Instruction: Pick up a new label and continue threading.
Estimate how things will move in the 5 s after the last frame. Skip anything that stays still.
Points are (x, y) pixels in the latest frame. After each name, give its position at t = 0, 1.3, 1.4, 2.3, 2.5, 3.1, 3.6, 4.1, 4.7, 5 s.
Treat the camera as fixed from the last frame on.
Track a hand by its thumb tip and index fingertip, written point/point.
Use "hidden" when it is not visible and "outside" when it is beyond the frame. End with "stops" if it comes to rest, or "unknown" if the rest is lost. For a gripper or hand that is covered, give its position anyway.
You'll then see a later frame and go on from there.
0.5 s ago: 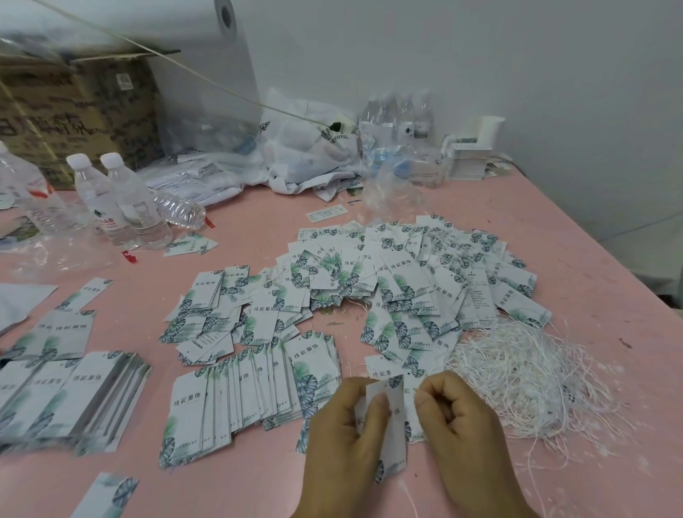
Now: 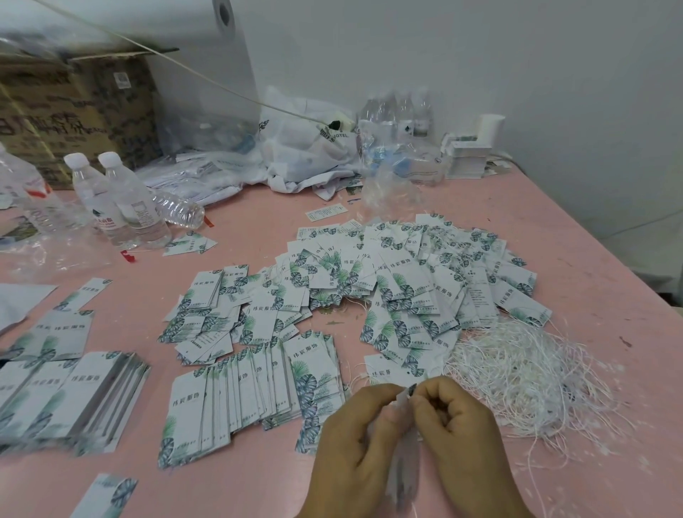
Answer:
white leaf-print label: (403, 443) (400, 436) (398, 435) (418, 473) (418, 472) (420, 469) (422, 466) (423, 472) (440, 460) (425, 451)
white leaf-print label: hidden (376, 476) (375, 475) (389, 478) (371, 467) (393, 421) (393, 413) (399, 431) (389, 427) (381, 417)
white tag string: (412, 397) (376, 387) (377, 387) (391, 406) (388, 428) (401, 398) (412, 391) (412, 391) (373, 389) (351, 377)
left hand: (400, 402)/(414, 393) (366, 383)/(380, 403) (362, 381)/(376, 400) (376, 389)/(386, 403) (336, 372)/(354, 390) (392, 409)/(395, 387) (397, 403)/(407, 380) (390, 420)/(411, 399) (362, 383)/(374, 386) (332, 366)/(349, 372)
right hand: (405, 403)/(406, 413) (394, 405)/(392, 382) (402, 402)/(390, 386) (395, 407)/(400, 414) (394, 423)/(400, 436) (400, 404)/(412, 412) (406, 405)/(419, 414) (405, 406)/(414, 417) (434, 390)/(429, 382) (439, 382)/(430, 360)

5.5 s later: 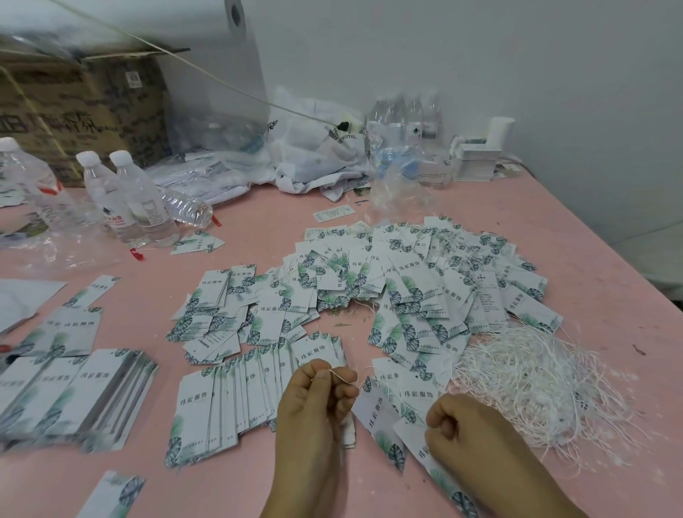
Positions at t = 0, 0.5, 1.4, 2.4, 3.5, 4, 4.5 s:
white leaf-print label: (433, 465) (432, 469) (412, 442) (414, 456) (416, 458) (422, 461) (434, 456)
white leaf-print label: (379, 421) (375, 421) (390, 421) (397, 443) (400, 445) (402, 451) (418, 449)
white tag string: (347, 380) (340, 382) (394, 397) (403, 408) (401, 408) (403, 410) (405, 415)
left hand: (323, 370)/(334, 368) (319, 368)/(329, 368) (372, 398)/(379, 385) (401, 419)/(400, 406) (403, 424)/(400, 408) (407, 428)/(407, 406) (412, 425)/(402, 423)
right hand: (426, 433)/(429, 434) (421, 423)/(424, 420) (419, 411)/(404, 393) (406, 421)/(404, 406) (402, 421)/(399, 413) (407, 427)/(406, 422) (414, 425)/(397, 385)

